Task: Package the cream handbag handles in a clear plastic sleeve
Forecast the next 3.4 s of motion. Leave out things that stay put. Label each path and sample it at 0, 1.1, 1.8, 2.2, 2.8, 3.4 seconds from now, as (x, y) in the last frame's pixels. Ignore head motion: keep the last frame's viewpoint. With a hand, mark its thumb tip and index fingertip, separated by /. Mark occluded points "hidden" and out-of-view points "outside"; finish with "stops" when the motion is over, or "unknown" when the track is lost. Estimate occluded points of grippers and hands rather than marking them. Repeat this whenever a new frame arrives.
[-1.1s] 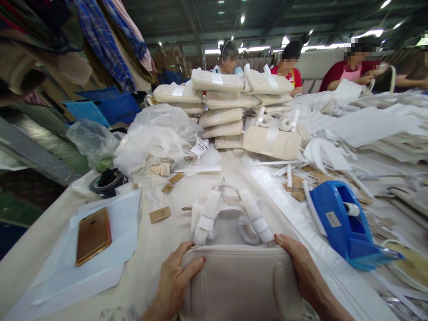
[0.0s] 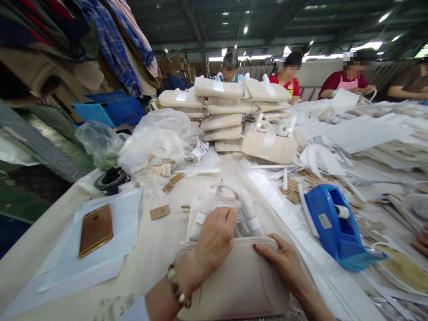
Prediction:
cream handbag with wrapped handles: (233, 262) (227, 256) (228, 257) (221, 250) (224, 246) (237, 238)
left hand: (229, 225)/(235, 219) (206, 220)/(196, 217) (202, 218)/(193, 211) (204, 216)/(194, 202) (226, 202)/(228, 201) (226, 198)/(226, 202)
right hand: (256, 242)/(260, 247) (251, 236)/(256, 245) (251, 235)/(258, 241) (246, 248)/(235, 235) (228, 249)/(227, 236) unknown

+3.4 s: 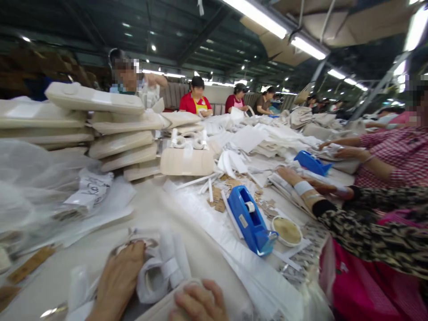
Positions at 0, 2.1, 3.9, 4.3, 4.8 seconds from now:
cream handbag with wrapped handles: (164, 308) (168, 270) (151, 299) (147, 273) (149, 290)
left hand: (138, 255)/(143, 257) (138, 249)/(149, 247) (146, 242)/(152, 245) (146, 244)/(154, 231) (144, 242)/(151, 232)

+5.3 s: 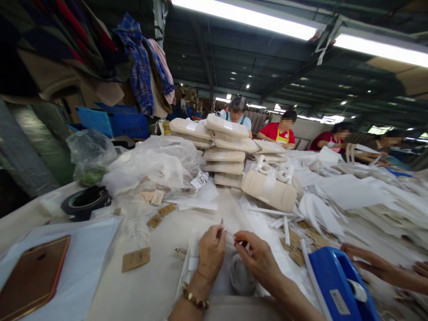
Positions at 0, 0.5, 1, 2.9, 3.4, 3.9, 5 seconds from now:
cream handbag with wrapped handles: (231, 307) (231, 311) (229, 317) (229, 313) (227, 309) (226, 305) outside
clear plastic sleeve strip: (231, 239) (225, 235) (218, 279) (247, 292) (237, 291) (228, 290) outside
left hand: (222, 232)/(224, 232) (217, 230)/(215, 220) (207, 223)/(210, 221) (217, 273)/(225, 261) unknown
right hand: (239, 243)/(235, 240) (222, 242)/(226, 241) (230, 302)/(230, 277) (257, 318)/(247, 310) unknown

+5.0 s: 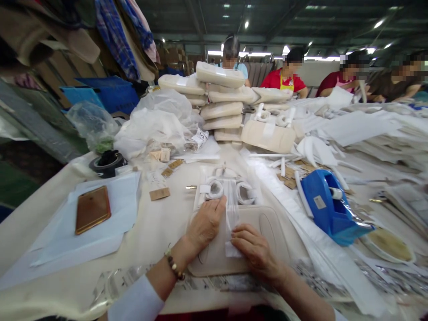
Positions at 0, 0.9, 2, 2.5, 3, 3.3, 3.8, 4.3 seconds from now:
clear plastic sleeve strip: (232, 218) (234, 231) (238, 268) (238, 268) (238, 243) (237, 234) stops
left hand: (216, 210)/(226, 199) (232, 240)/(241, 232) (240, 280)/(242, 229) (239, 275)/(241, 226) (238, 267)/(244, 229) (239, 265)/(241, 232) (235, 278)/(235, 270) (234, 275)/(233, 276)
right hand: (237, 244)/(228, 248) (245, 265)/(232, 259) outside/(238, 314) outside (243, 242)/(240, 246) (238, 222)/(236, 227) (237, 219)/(235, 226) (231, 215)/(236, 225)

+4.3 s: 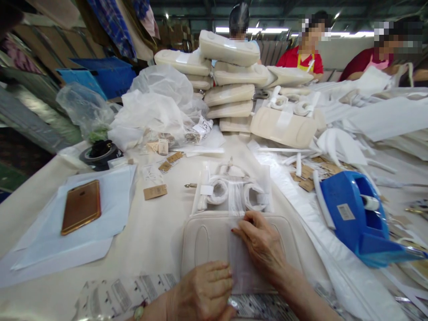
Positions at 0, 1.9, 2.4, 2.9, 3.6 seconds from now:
clear plastic sleeve strip: (239, 248) hidden hidden (236, 238) (235, 237)
small piece of clear tape: hidden hidden (420, 310) (324, 268) (233, 228)
right hand: (236, 225)/(241, 237) outside (423, 298)/(418, 310) unknown

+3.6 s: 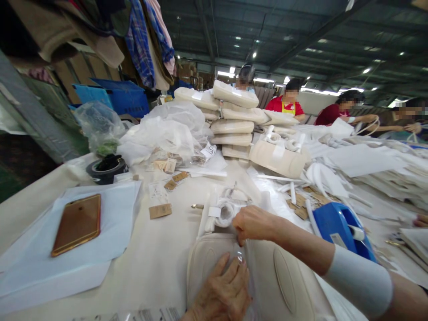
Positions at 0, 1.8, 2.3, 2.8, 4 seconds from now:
clear plastic sleeve strip: (243, 263) hidden (251, 256) (245, 263) (247, 264)
small piece of clear tape: hidden hidden outside hidden (242, 244)
right hand: (240, 239)/(240, 228) outside outside outside (244, 237)/(246, 228)

